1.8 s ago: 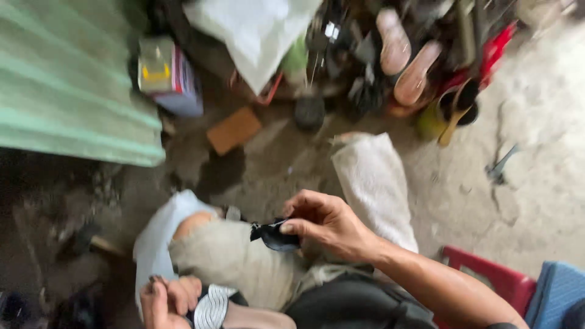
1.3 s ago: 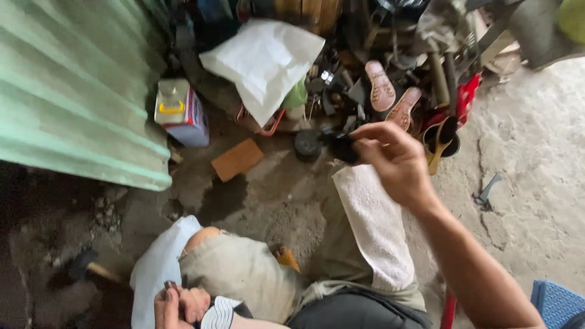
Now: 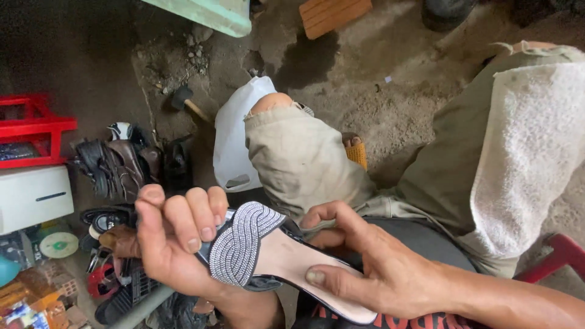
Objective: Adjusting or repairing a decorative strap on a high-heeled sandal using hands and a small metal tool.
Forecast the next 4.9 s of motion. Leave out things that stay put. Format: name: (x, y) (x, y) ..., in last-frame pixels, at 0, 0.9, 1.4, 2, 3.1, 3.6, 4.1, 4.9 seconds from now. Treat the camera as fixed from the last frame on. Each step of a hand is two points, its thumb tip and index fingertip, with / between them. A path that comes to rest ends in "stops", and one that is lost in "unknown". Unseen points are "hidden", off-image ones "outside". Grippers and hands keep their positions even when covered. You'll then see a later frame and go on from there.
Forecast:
black sandal with rhinestone strap: (274, 254) (274, 267) (270, 259) (282, 278) (262, 263) (261, 264) (252, 262) (289, 231)
small metal blade: (131, 205) (114, 234) (114, 228) (150, 202) (99, 255) (106, 256) (93, 260) (179, 151)
left hand: (144, 206)/(162, 202) (122, 244)/(141, 232) (120, 233)/(137, 220) (156, 213)/(171, 208) (115, 260)/(130, 251) (120, 264)/(136, 257) (106, 264)/(115, 255) (185, 161)/(192, 153)
right hand: (315, 275)/(304, 235) (297, 309)/(282, 236) (304, 311)/(297, 244) (303, 258)/(294, 250) (294, 303)/(275, 238) (281, 299)/(265, 234) (278, 302)/(269, 239) (304, 229)/(287, 222)

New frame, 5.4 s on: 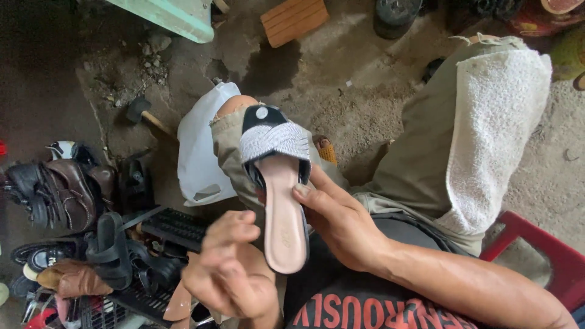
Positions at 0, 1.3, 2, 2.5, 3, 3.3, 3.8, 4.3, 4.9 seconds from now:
black sandal with rhinestone strap: (281, 183) (264, 199) (277, 201) (267, 192) (266, 189) (264, 184) (263, 184) (266, 175) (265, 184)
small metal blade: hidden hidden hidden hidden hidden hidden (212, 213) (188, 182) (181, 196)
left hand: (226, 264)/(226, 254) (229, 261)/(226, 247) (242, 248)/(266, 247) (237, 239)/(258, 231) (230, 227)/(257, 228) (230, 220)/(258, 221) (222, 211)/(251, 217) (190, 190)/(188, 182) (188, 201)/(190, 196)
right hand: (298, 191)/(279, 167) (272, 171)/(267, 167) (294, 175)/(283, 176) (292, 184)/(285, 168) (284, 167)/(280, 160) (280, 162)/(276, 154) (272, 159)/(271, 159) (283, 157)/(277, 155) (276, 165)/(270, 163)

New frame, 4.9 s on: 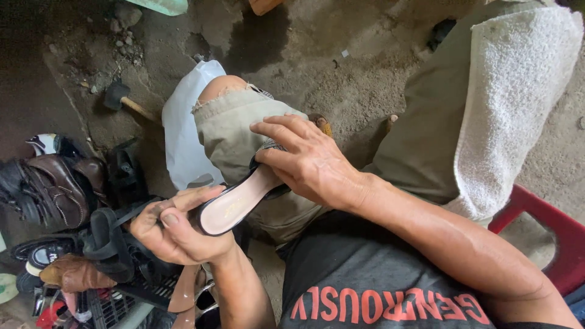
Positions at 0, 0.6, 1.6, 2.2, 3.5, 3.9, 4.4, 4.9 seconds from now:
black sandal with rhinestone strap: (256, 183) (255, 188) (244, 193) (254, 194) (234, 188) (260, 170) (237, 201) (237, 180)
small metal blade: (160, 208) (164, 201) (111, 223) (157, 249) (147, 279) (161, 224) (175, 173) (185, 136)
left hand: (168, 214)/(171, 206) (166, 210)/(164, 202) (122, 232)/(133, 225) (160, 258)/(162, 250) (154, 281)/(161, 264) (192, 226)/(198, 222) (183, 161)/(194, 158) (186, 146)/(191, 142)
right hand: (266, 159)/(260, 157) (264, 168)/(263, 164) (321, 159)/(320, 153) (270, 180)/(275, 158) (246, 151)/(247, 151) (257, 150)/(250, 147) (248, 220)/(239, 212) (253, 190)/(248, 187)

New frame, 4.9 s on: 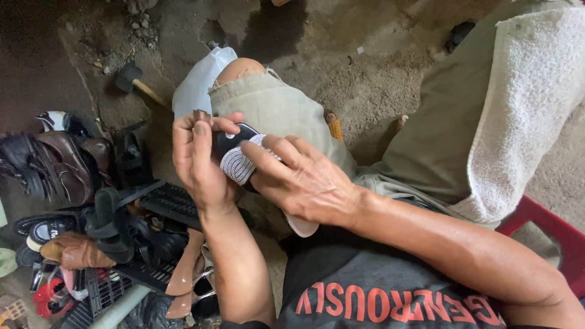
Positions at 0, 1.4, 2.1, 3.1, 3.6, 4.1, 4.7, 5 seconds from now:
black sandal with rhinestone strap: (249, 164) (245, 161) (258, 186) (267, 190) (268, 186) stops
small metal blade: (200, 116) (178, 120) (183, 143) (193, 136) (198, 131) (197, 131) (202, 129) (202, 127)
left hand: (201, 126)/(206, 123) (183, 131)/(195, 129) (189, 152)/(200, 150) (194, 145)/(205, 140) (200, 140)/(207, 134) (202, 140)/(208, 135) stops
right hand: (263, 176)/(258, 173) (251, 169)/(252, 169) (270, 195)/(270, 192) (277, 196)/(279, 191) (271, 214)/(277, 199) (283, 212)/(277, 201) (281, 216)/(281, 203) (280, 215)/(281, 205)

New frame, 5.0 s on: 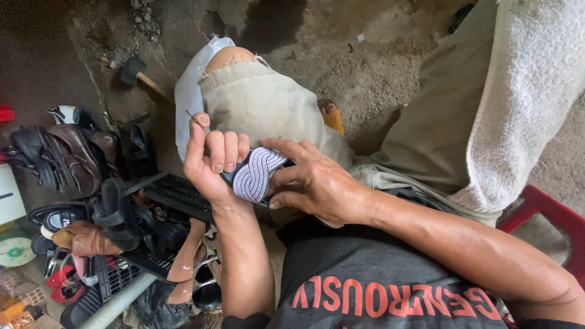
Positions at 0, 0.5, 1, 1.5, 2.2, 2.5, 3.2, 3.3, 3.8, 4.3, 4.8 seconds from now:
black sandal with rhinestone strap: (262, 175) (262, 178) (265, 180) (253, 209) (250, 225) (253, 223) (252, 228) (252, 228) (254, 227) (260, 227) (261, 224)
small metal blade: (192, 116) (193, 119) (194, 119) (167, 146) (118, 197) (112, 210) (91, 227) (93, 231) (96, 261) (107, 247) (125, 188)
left hand: (196, 127)/(201, 122) (197, 128)/(203, 124) (199, 128)/(204, 124) (146, 186)/(154, 180) (130, 207)/(144, 196) (125, 217)/(138, 209) (104, 233)/(119, 222) (107, 237)/(121, 228) (108, 254)/(119, 251) (134, 244)/(109, 231) (139, 198)/(151, 197)
right hand: (270, 205)/(272, 195) (274, 192)/(273, 187) (274, 198)/(272, 188) (286, 214)/(291, 199) (260, 262)/(243, 202) (271, 252)/(256, 195) (288, 193)/(290, 194) (289, 192)/(289, 193) (284, 201)/(277, 200) (283, 199)/(287, 201) (290, 189)/(291, 200)

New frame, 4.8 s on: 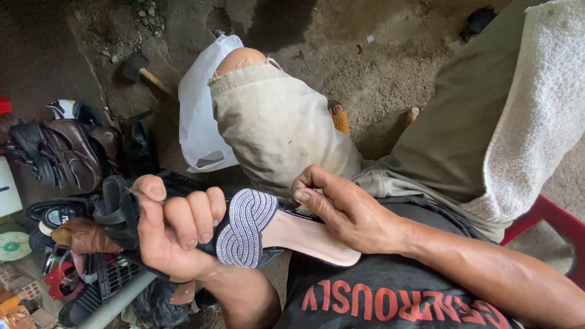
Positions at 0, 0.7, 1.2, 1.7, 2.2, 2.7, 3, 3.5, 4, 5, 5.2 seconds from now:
black sandal with rhinestone strap: (272, 230) (279, 178) (282, 171) (285, 172) (282, 169) (284, 175) (284, 192) (278, 191) (278, 186) (282, 188) (282, 188)
small metal blade: (133, 191) (229, 179) (279, 173) (287, 175) (294, 180) (273, 181) (201, 166) (195, 141) (187, 142) (196, 144) (196, 143)
left hand: (147, 202)/(160, 201) (155, 185)/(160, 176) (274, 183)/(278, 179) (279, 180)/(280, 174) (285, 179)/(284, 175) (263, 188)/(267, 184) (203, 174)/(202, 168) (191, 154)/(202, 151) (187, 156)/(198, 148) (194, 156)/(205, 150) (197, 157)/(206, 149)
right hand: (303, 194)/(302, 205) (313, 166)/(307, 169) (310, 174)/(310, 175) (308, 181)/(306, 180) (310, 183)/(307, 184) (314, 176)/(310, 175) (320, 161)/(317, 173) (315, 159)/(314, 158) (301, 191)/(289, 178) (299, 202)/(288, 173) (286, 210)/(278, 179)

